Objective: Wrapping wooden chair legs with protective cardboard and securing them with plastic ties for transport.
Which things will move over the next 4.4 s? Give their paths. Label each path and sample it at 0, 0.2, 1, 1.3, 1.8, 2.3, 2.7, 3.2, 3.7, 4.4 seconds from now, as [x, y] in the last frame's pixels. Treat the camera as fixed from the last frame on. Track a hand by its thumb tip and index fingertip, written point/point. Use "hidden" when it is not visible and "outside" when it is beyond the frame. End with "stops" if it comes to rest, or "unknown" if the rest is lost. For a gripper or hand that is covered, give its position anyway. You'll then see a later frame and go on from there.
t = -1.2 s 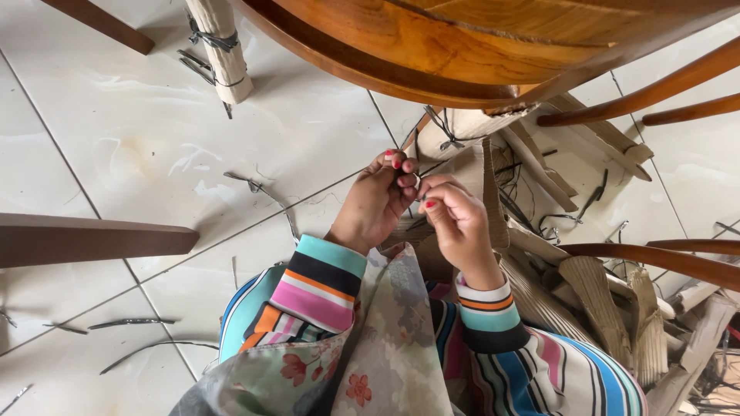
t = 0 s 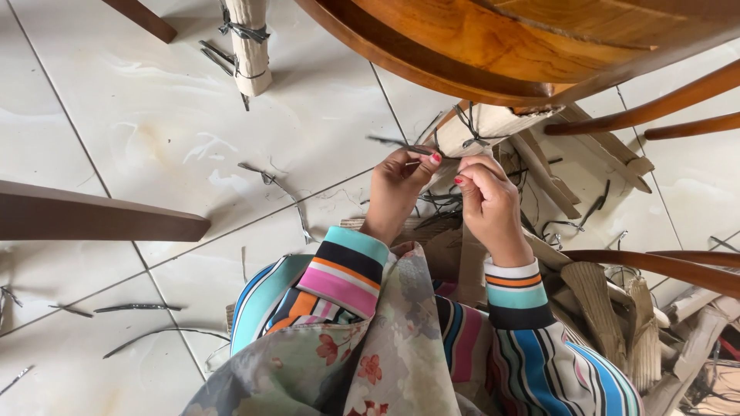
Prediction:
black plastic tie: [437, 155] [445, 161] [440, 180] [441, 161] [439, 154] [435, 156] [432, 156] [434, 158] [439, 162] [443, 153]
left hand: [440, 157]/[435, 157] [447, 164]/[440, 163] [439, 172]/[451, 164] [439, 168]/[444, 165] [437, 155]/[426, 143] [425, 173]/[415, 104] [422, 172]/[401, 102] [422, 173]/[401, 105] [439, 172]/[402, 127] [420, 153]/[403, 125]
right hand: [455, 171]/[460, 186] [457, 171]/[461, 187] [437, 184]/[430, 190] [438, 175]/[437, 168] [442, 166]/[441, 163] [443, 160]/[439, 157] [443, 168]/[432, 164] [444, 164]/[433, 163] [445, 168]/[443, 166] [468, 161]/[472, 157]

